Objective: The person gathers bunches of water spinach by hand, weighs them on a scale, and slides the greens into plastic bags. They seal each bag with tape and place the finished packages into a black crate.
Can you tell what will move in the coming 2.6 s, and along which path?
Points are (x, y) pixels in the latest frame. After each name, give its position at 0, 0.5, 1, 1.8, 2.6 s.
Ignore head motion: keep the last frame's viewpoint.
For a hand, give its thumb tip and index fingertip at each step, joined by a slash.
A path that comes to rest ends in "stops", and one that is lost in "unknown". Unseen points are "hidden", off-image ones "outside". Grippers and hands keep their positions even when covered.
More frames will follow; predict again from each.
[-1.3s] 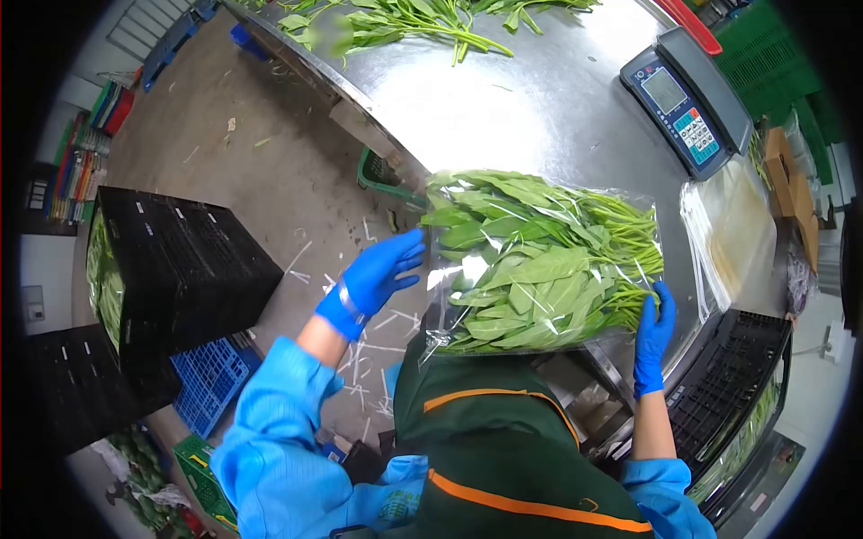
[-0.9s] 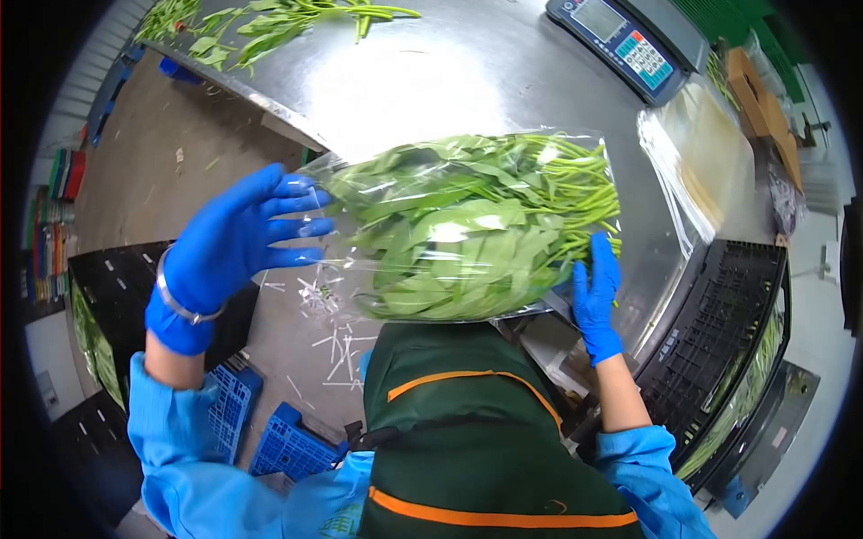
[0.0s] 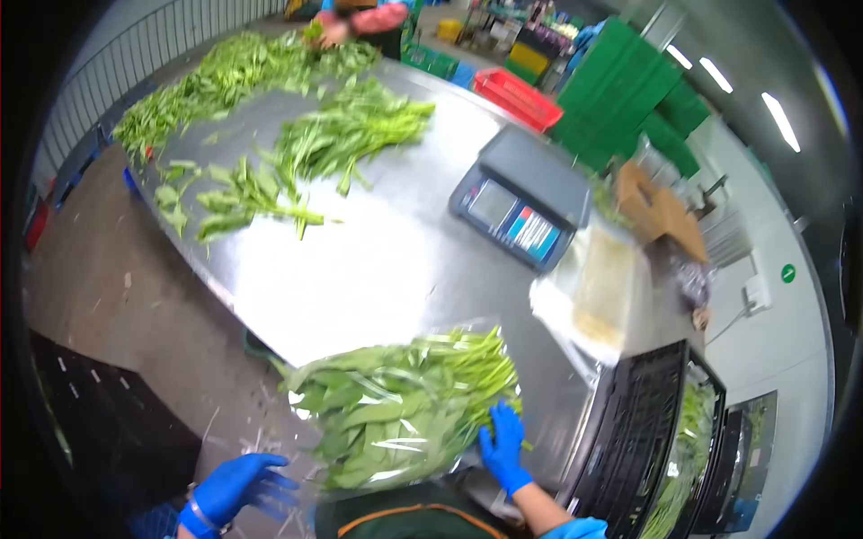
clear plastic bag of water spinach: (402, 407) (396, 404) (403, 398) (411, 386) (407, 389)
left hand: (259, 457)/(285, 469) (294, 423)/(300, 409) (323, 432)/(326, 418) (431, 399)/(458, 386) (436, 400)/(447, 386)
right hand: (482, 431)/(495, 409) (470, 435)/(488, 408) (310, 434)/(299, 411) (485, 384)/(488, 365) (478, 384)/(480, 369)

